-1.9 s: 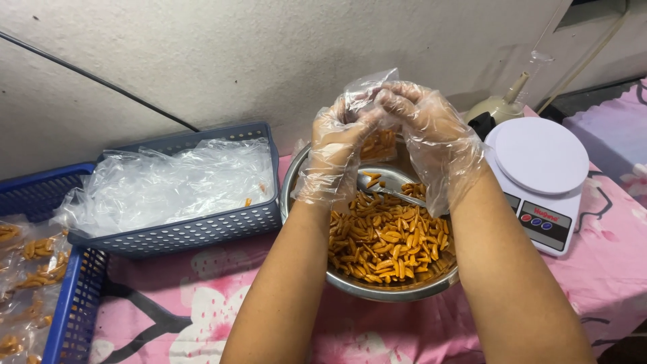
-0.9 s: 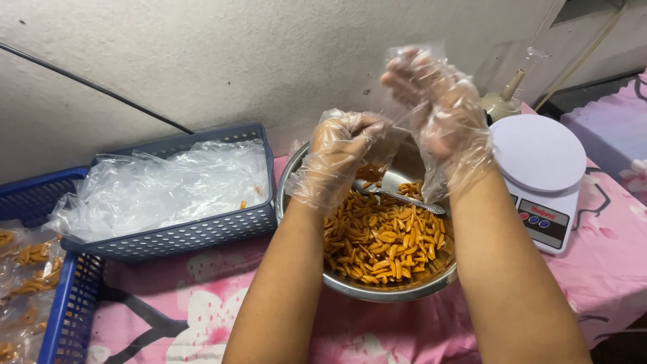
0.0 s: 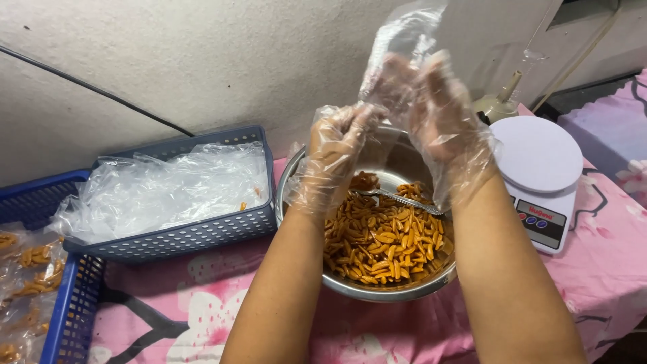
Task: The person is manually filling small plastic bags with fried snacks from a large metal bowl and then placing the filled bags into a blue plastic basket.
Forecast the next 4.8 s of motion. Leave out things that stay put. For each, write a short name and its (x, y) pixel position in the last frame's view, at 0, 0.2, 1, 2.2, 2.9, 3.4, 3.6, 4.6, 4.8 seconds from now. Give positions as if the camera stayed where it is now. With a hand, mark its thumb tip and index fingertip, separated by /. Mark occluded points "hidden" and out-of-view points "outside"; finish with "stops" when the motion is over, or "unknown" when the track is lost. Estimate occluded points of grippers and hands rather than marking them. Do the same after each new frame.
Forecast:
clear plastic bag with fried snacks: (386, 106) (374, 126) (387, 107) (412, 62) (400, 77) (395, 93) (405, 101) (391, 93) (392, 104)
left hand: (375, 110)/(384, 113) (364, 108)/(365, 127) (390, 82)/(403, 89) (408, 92)/(412, 79) outside (409, 9)/outside outside (357, 54)/(360, 64) (403, 90)/(386, 61)
right hand: (430, 63)/(403, 65) (371, 93)/(353, 82) (379, 49)/(373, 52) outside outside outside outside (421, 36)/(440, 21) (420, 39)/(445, 43)

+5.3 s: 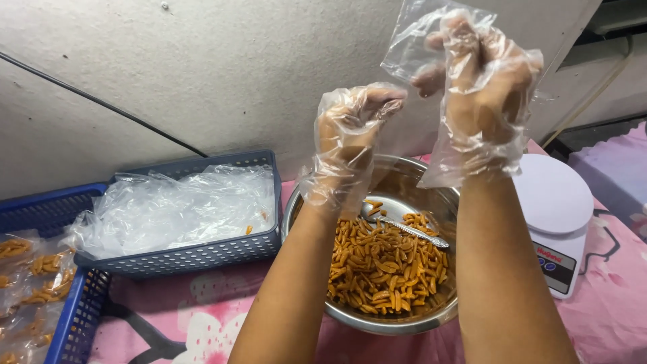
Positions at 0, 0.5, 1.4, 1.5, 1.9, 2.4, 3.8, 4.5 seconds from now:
clear plastic bag with fried snacks: (419, 101) (425, 104) (463, 94) (459, 95) (448, 97) (434, 103) (430, 110) (402, 112)
left hand: (403, 105)/(402, 99) (413, 182)/(418, 161) (390, 212)/(404, 192) (392, 208)/(401, 190) (368, 190)/(391, 192) (362, 192)/(376, 178) (358, 188)/(377, 181) (380, 66)/(387, 57)
right hand: (463, 31)/(442, 36) (472, 29)/(446, 41) outside/(519, 11) outside/(517, 9) (531, 0)/(491, 20) (503, 9)/(467, 31) (490, 25)/(468, 43) (450, 33)/(463, 30)

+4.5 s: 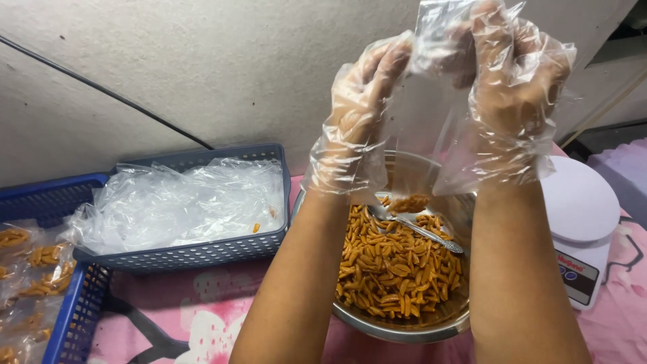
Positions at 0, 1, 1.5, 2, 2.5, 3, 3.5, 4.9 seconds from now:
clear plastic bag with fried snacks: (427, 105) (426, 123) (420, 127) (408, 127) (402, 130) (397, 129) (392, 131) (405, 139)
left hand: (408, 55)/(414, 45) (445, 122)/(396, 12) (425, 102)/(423, 93) (404, 73)/(403, 80) (400, 72)/(397, 56) (391, 87)/(387, 102) (389, 87)/(380, 102) (410, 119)/(387, 81)
right hand: (486, 20)/(503, 16) (472, 61)/(515, 60) (486, 39)/(554, 35) (488, 53)/(461, 27) (424, 75)/(424, 80) (421, 59)/(407, 82) (421, 65)/(411, 94) (408, 82)/(415, 116)

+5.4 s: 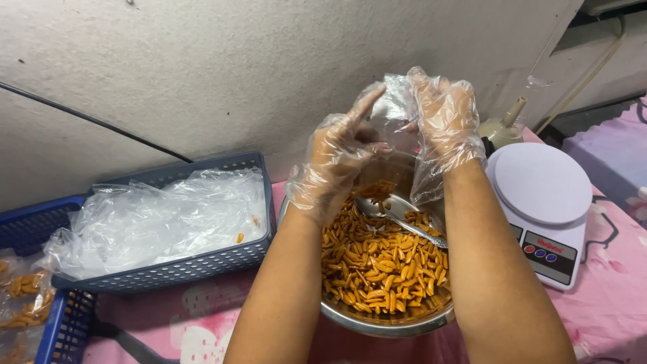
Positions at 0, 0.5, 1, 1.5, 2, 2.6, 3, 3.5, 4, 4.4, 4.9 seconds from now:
clear plastic bag with fried snacks: (388, 140) (390, 142) (384, 146) (377, 142) (367, 136) (363, 128) (362, 129) (362, 141) (366, 144) (386, 137) (383, 141)
left hand: (394, 150)/(385, 91) (389, 134)/(390, 104) (379, 120)/(381, 111) (371, 109)/(361, 110) (347, 102)/(349, 102) (343, 100)/(339, 86) (341, 95)/(345, 102) (344, 99)/(343, 111) (346, 103)/(330, 92) (388, 150)/(366, 90) (380, 130)/(383, 123)
right hand: (395, 79)/(404, 105) (401, 90)/(408, 111) (402, 94)/(410, 114) (396, 78)/(402, 76) (360, 103)/(359, 96) (376, 83)/(366, 95) (372, 77)/(360, 107) (367, 80)/(359, 108) (364, 96)/(361, 80) (406, 86)/(409, 76) (398, 98)/(396, 99)

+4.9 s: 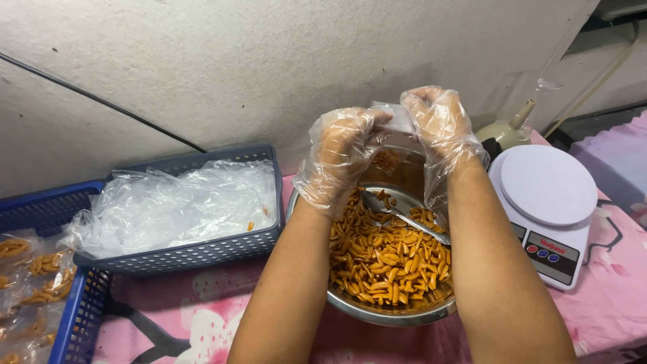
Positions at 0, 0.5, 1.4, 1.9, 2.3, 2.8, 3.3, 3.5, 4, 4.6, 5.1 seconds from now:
clear plastic bag with fried snacks: (390, 138) (384, 138) (373, 131) (369, 127) (370, 129) (370, 129) (364, 132) (364, 133) (363, 133) (367, 137) (380, 125)
left hand: (388, 127)/(392, 120) (375, 111)/(377, 112) (359, 107)/(358, 94) (360, 108)/(353, 86) (360, 101)/(360, 100) (352, 98)/(352, 104) (361, 100)/(356, 104) (360, 102)/(353, 108) (355, 101)/(351, 110) (351, 101)/(347, 108) (386, 119)/(366, 97)
right hand: (407, 97)/(405, 98) (392, 93)/(395, 104) (358, 106)/(351, 121) (367, 125)/(366, 109) (375, 111)/(369, 102) (370, 98)/(368, 110) (366, 88)/(366, 98) (368, 88)/(367, 98) (368, 89)/(366, 98) (362, 92)/(360, 102) (393, 82)/(392, 84)

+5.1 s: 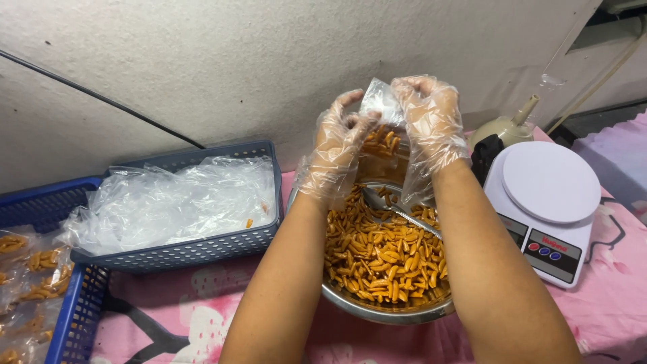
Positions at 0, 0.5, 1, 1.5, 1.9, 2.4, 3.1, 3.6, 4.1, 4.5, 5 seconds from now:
left hand: (388, 114)/(368, 91) (396, 124)/(379, 90) (394, 127)/(384, 97) (411, 150)/(398, 108) (398, 142)/(393, 112) (397, 129)/(393, 136) (392, 128)/(380, 122) (388, 118)/(378, 119) (378, 116)/(378, 117) (362, 102)/(367, 98) (369, 108)/(375, 99)
right hand: (395, 76)/(394, 78) (396, 86)/(395, 94) (390, 100)/(394, 120) (390, 96)/(392, 107) (401, 106)/(404, 106) (398, 117)/(397, 120) (388, 101)/(383, 102) (400, 90)/(389, 94) (378, 100)/(392, 50) (401, 78)/(381, 69) (404, 85)/(405, 69)

